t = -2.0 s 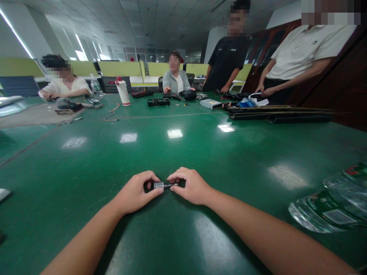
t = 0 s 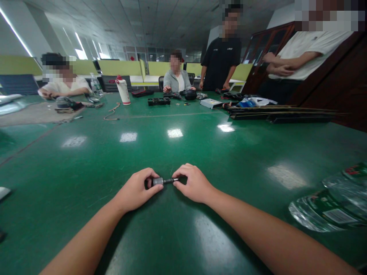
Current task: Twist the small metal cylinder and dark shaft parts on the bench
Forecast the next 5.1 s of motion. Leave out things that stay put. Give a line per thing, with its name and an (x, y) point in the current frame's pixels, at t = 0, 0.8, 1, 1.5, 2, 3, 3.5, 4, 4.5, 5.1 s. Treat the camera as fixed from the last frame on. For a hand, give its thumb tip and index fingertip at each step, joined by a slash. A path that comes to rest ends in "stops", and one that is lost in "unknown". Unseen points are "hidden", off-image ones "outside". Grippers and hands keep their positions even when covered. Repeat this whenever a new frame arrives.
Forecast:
silver metal cylinder with dark shaft: (159, 182) (159, 181) (163, 188) (163, 186) (162, 185) (160, 184) (158, 182) (157, 181) (161, 185) (161, 184)
left hand: (162, 185)/(158, 183) (162, 187)/(158, 183) (165, 194)/(162, 187) (166, 192)/(163, 186) (165, 191)/(164, 186) (162, 188)/(161, 185) (160, 187)/(158, 183) (159, 185)/(156, 182) (163, 191)/(161, 186) (164, 189)/(162, 185)
right hand: (175, 183)/(174, 181) (176, 182)/(171, 177) (172, 189)/(164, 177) (172, 189)/(170, 185) (171, 189)/(168, 185) (173, 186)/(171, 183) (175, 183)/(173, 181) (179, 179)/(176, 177) (175, 188)/(167, 180) (171, 192)/(166, 184)

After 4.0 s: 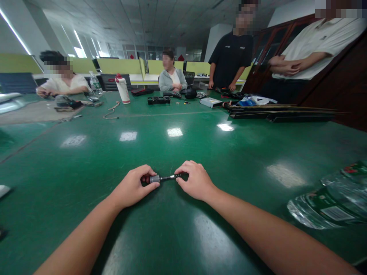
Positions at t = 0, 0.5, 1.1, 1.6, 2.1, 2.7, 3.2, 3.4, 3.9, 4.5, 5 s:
dark perforated sleeve part: (182, 176) (179, 181) (177, 183) (177, 183) (177, 182) (178, 181) (180, 179) (182, 176) (183, 176) (179, 181) (178, 182)
left hand: (158, 183)/(155, 180) (162, 189)/(160, 184) stops
right hand: (178, 177)/(175, 176) (174, 186)/(166, 178) (170, 190)/(166, 182) (170, 189)/(167, 184) (170, 188)/(168, 184) (172, 186)/(170, 184) (175, 183)/(172, 181) (178, 180)/(175, 178) (179, 179)/(177, 178) (173, 186)/(166, 178) (173, 185)/(166, 181)

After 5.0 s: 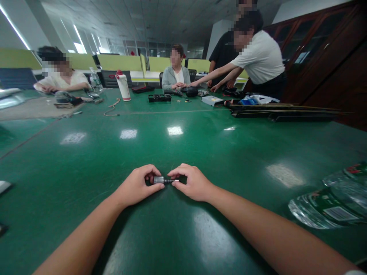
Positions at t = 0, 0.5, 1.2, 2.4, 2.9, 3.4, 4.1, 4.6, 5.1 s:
right hand: (174, 183)/(168, 178) (171, 188)/(166, 181) (171, 187)/(169, 183) (177, 177)/(176, 175) (174, 183)/(167, 176) (174, 185)/(168, 180) stops

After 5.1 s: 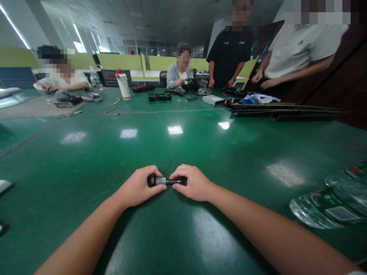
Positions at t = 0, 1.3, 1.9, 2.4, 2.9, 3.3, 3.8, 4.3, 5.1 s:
dark perforated sleeve part: (180, 181) (185, 174) (179, 182) (180, 180) (180, 178) (179, 180) (179, 180) (180, 180) (188, 173)
right hand: (174, 186)/(170, 183) (182, 177)/(180, 176) (174, 186)/(167, 181) (174, 186)/(166, 177) (174, 183)/(167, 176) (173, 185)/(168, 181) (173, 185)/(168, 181) (174, 185)/(171, 181) (184, 178)/(182, 177)

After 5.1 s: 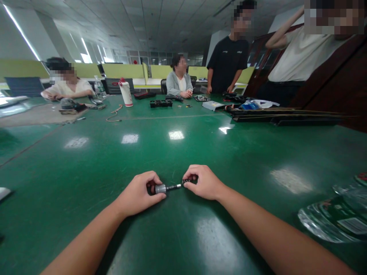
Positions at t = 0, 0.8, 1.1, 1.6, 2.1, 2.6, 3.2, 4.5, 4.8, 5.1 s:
dark perforated sleeve part: (190, 180) (183, 187) (183, 188) (181, 188) (181, 189) (182, 188) (183, 187) (186, 180) (185, 181) (182, 184)
right hand: (185, 185)/(183, 185) (179, 194)/(168, 183) (175, 193)/(170, 189) (173, 196)/(169, 189) (174, 195)/(171, 190) (175, 194)/(172, 191) (177, 193)/(175, 190) (182, 184)/(180, 182) (179, 185)/(175, 182) (177, 192)/(167, 180)

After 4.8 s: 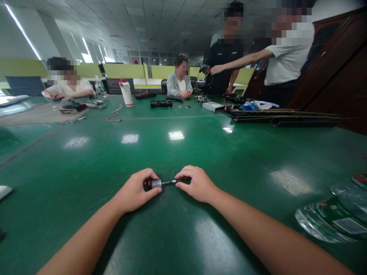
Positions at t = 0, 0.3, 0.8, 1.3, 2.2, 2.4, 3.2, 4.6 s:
dark perforated sleeve part: (183, 180) (181, 184) (181, 186) (180, 185) (181, 185) (182, 184) (186, 179) (179, 187)
right hand: (177, 184)/(174, 181) (176, 192)/(166, 179) (173, 192)/(168, 183) (172, 192)/(168, 185) (174, 190)/(171, 187) (175, 189)/(172, 186) (184, 182)/(179, 181) (172, 192)/(166, 186)

